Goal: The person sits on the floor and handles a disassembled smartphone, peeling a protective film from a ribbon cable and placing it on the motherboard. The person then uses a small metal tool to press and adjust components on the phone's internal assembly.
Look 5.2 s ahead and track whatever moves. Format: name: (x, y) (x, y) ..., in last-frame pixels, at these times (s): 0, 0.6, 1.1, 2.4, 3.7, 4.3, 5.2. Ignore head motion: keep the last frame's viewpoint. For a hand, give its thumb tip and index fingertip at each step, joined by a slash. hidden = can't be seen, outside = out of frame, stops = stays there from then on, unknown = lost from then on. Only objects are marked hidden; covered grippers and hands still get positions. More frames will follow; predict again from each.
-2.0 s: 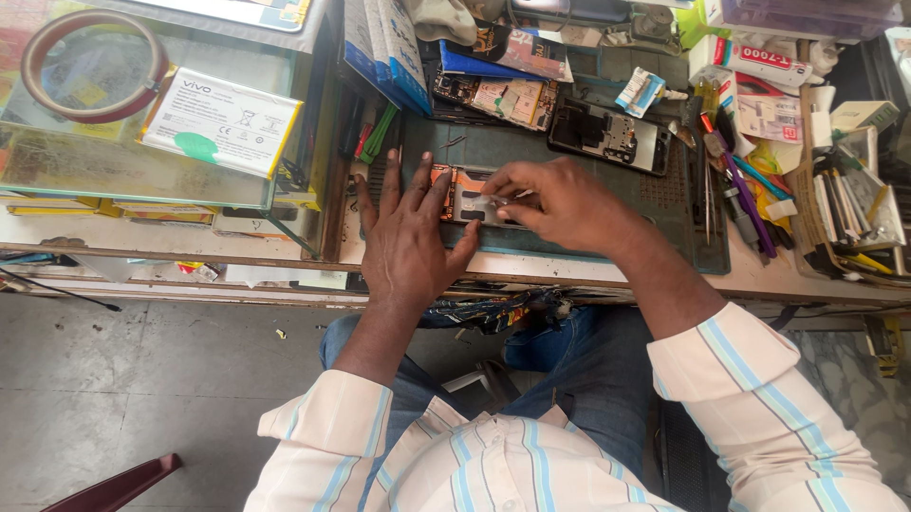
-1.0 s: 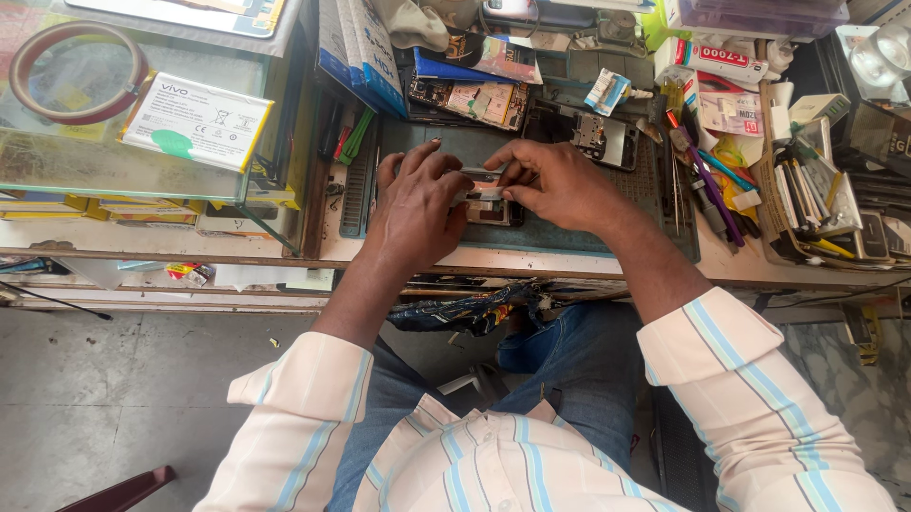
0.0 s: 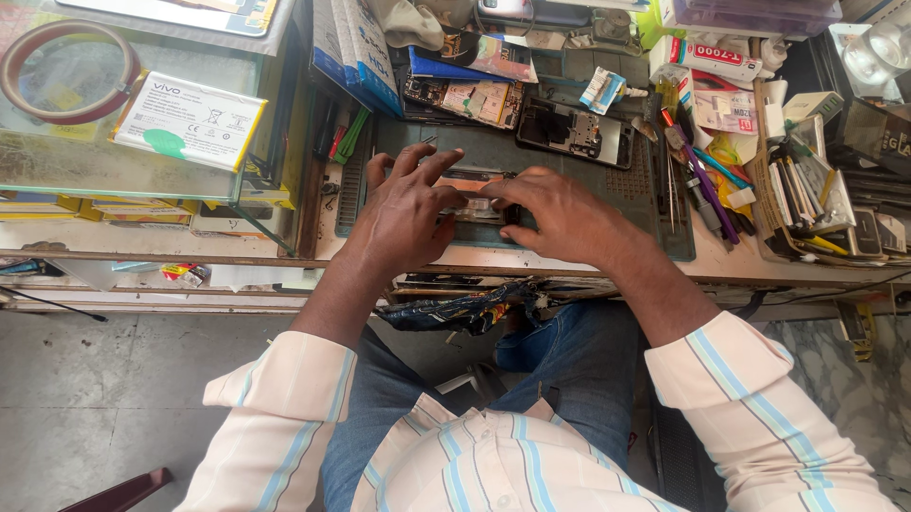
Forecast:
silver metal tweezers: (670, 191) (670, 191) (670, 191) (670, 191) (648, 187) (671, 162) (461, 186)
left hand: (441, 228)/(459, 208) (436, 227)/(453, 207) (433, 227)/(449, 204) (449, 217)/(449, 212) (451, 235)/(446, 228) (441, 238)/(438, 224) (447, 230)/(444, 174)
right hand: (507, 236)/(486, 189) (494, 229)/(475, 200) (507, 222)/(477, 204) (491, 231)/(498, 216) (638, 194)/(652, 176) (679, 183)/(670, 152) (496, 206)/(465, 204)

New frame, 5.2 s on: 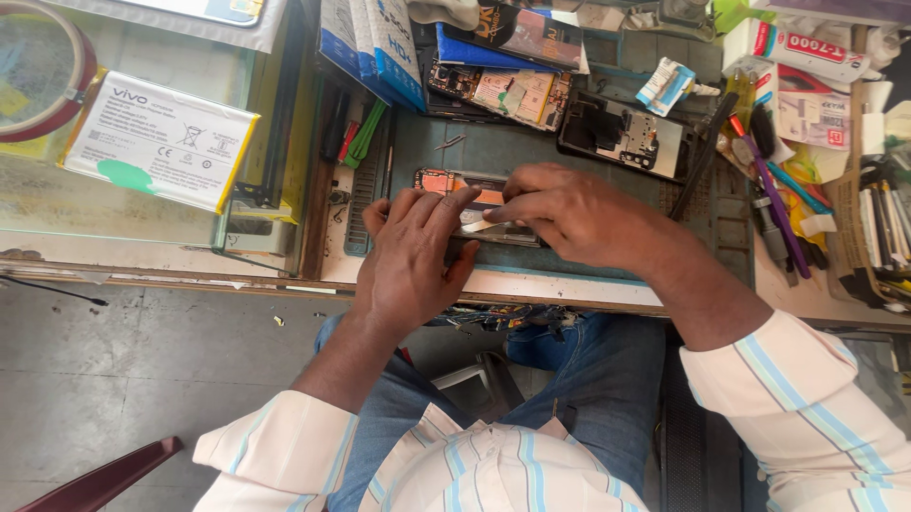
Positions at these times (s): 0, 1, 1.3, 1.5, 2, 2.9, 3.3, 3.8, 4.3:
silver metal tweezers: (491, 222) (559, 236) (594, 224) (606, 218) (676, 242) (678, 243) (678, 246) (677, 245) (670, 238)
left hand: (468, 249)/(471, 186) (468, 252)/(476, 224) (471, 249)/(474, 240) (475, 250)/(474, 241) (474, 251)/(460, 215) (487, 261)/(450, 227) (488, 254)/(448, 216) (479, 247)/(451, 216) (472, 249)/(448, 204)
right hand: (527, 222)/(491, 219) (605, 239)/(561, 231) (611, 242)/(593, 218) (618, 235)/(611, 209) (530, 261)/(535, 178) (527, 263)/(538, 176) (528, 263)/(541, 177) (528, 262)/(542, 179) (528, 263)/(548, 183)

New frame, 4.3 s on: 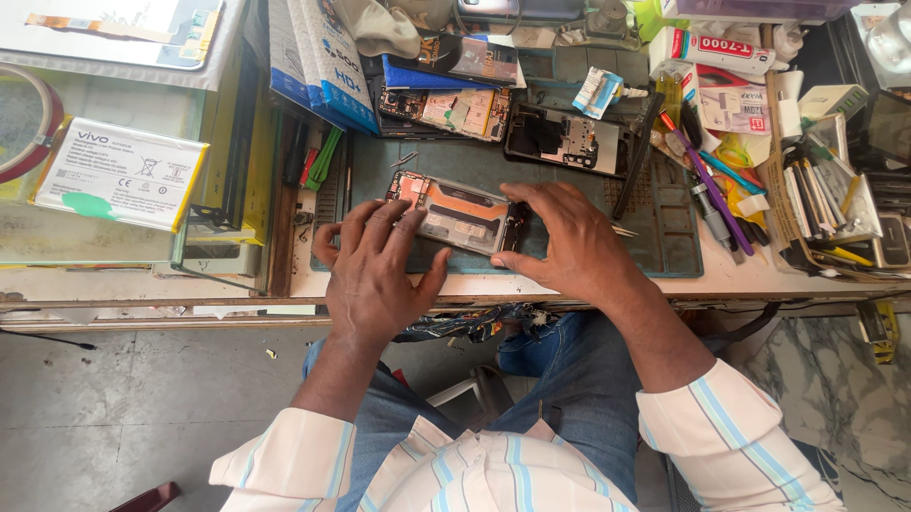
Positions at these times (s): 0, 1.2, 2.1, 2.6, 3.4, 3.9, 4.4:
opened phone chassis with orange ribbon cable: (455, 213) (449, 208) (492, 206) (390, 201) (444, 214) (431, 184) (457, 195)
silver metal tweezers: (622, 230) (665, 181) (664, 212) (664, 212) (662, 200) (691, 197) (691, 197)
left hand: (441, 254)/(414, 212) (456, 275)/(428, 221) (458, 290)/(431, 220) (458, 300)/(427, 245) (467, 298)/(438, 239) (475, 290)/(451, 232) (451, 287)/(447, 219)
right hand: (497, 264)/(510, 185) (662, 204)/(668, 183) (338, 214)/(333, 193) (375, 194)/(370, 177) (677, 230)/(690, 217) (436, 224)/(433, 208) (201, 207)/(203, 176)

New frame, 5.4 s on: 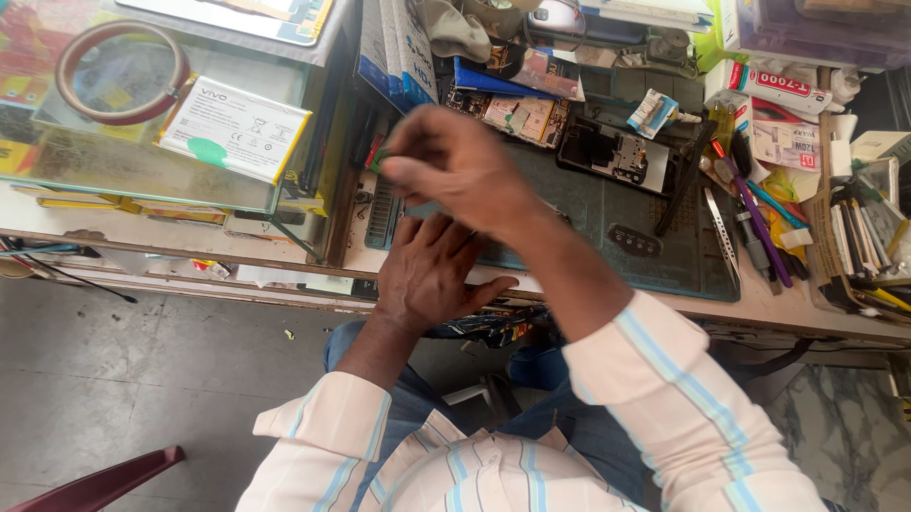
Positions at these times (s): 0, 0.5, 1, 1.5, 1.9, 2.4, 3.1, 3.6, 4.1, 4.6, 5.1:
opened phone chassis with orange ribbon cable: (499, 204) (492, 199) (487, 192) (488, 193) (489, 190) (496, 201) (519, 196) (511, 211) (513, 213) (499, 206) (505, 209)
small thin metal bit: hidden (472, 145) (472, 145) (472, 145) (472, 145) (472, 145) hidden hidden hidden (513, 200) (527, 201)
left hand: (508, 281)/(485, 229) (512, 264)/(482, 219) (517, 259)/(487, 221) (516, 260)/(485, 221) (518, 259)/(487, 223) (514, 257)/(486, 223) (506, 262)/(489, 235) (508, 262)/(486, 233) (505, 261)/(486, 229) (497, 252)/(480, 224) (497, 253)/(480, 228)
right hand: (398, 174)/(405, 163) (512, 204)/(509, 190) (504, 207)/(500, 195) (501, 210)/(502, 200) (502, 211)/(502, 202) (497, 191)/(495, 182) (365, 173)/(363, 165) (485, 147)/(484, 146) (494, 156)/(496, 142) (520, 210)/(516, 192) (537, 202)/(540, 197)

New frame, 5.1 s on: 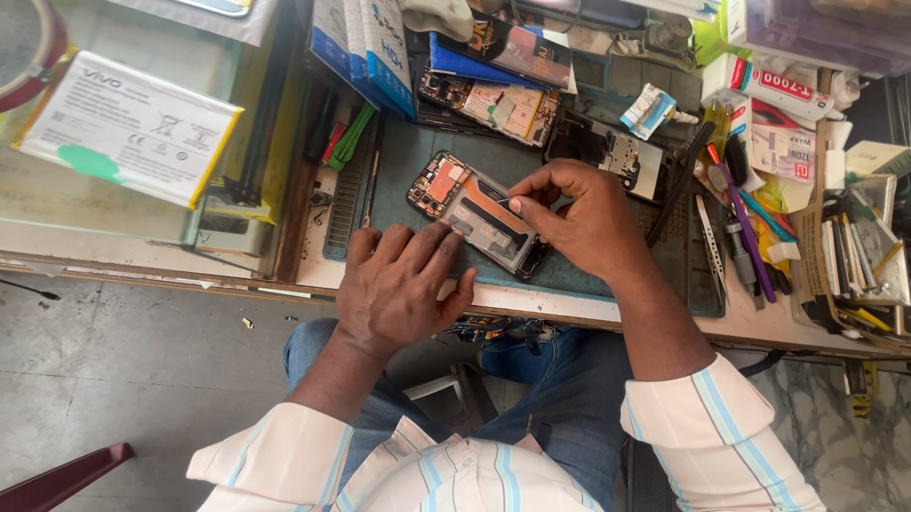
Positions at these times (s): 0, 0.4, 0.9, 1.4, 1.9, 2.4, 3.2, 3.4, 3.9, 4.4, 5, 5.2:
opened phone chassis with orange ribbon cable: (478, 215) (483, 215) (479, 212) (464, 211) stops
small thin metal bit: (503, 201) (529, 208) (511, 211) (463, 203) (458, 203) (457, 203) (461, 205) (461, 206) (466, 209) (467, 211) (474, 215) (476, 217)
right hand: (514, 205)/(518, 198) (536, 209)/(537, 198) (519, 218)/(521, 211) (475, 210)/(474, 200) (473, 208)/(472, 199) (471, 207)/(469, 199) (476, 210)/(477, 202) (478, 211)/(480, 204) (482, 213)/(481, 205) (484, 214)/(480, 206) (492, 223)/(491, 212) (495, 224)/(495, 215)

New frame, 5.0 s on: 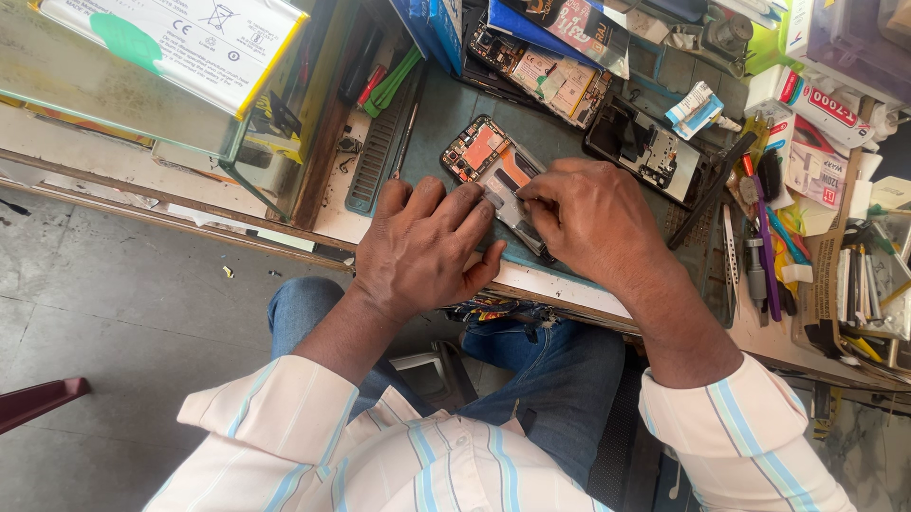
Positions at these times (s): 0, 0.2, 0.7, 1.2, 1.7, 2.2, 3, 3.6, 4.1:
small thin metal bit: (515, 196) (517, 198) (523, 205) (524, 209) (528, 208) (530, 209) (536, 216) stops
right hand: (530, 208)/(530, 197) (532, 209)/(533, 200) (537, 215)/(539, 206) (544, 220)/(544, 211) (549, 220)/(546, 210) (551, 222)/(550, 212) (556, 228)/(555, 217) (558, 230)/(553, 220) (560, 233)/(558, 225)

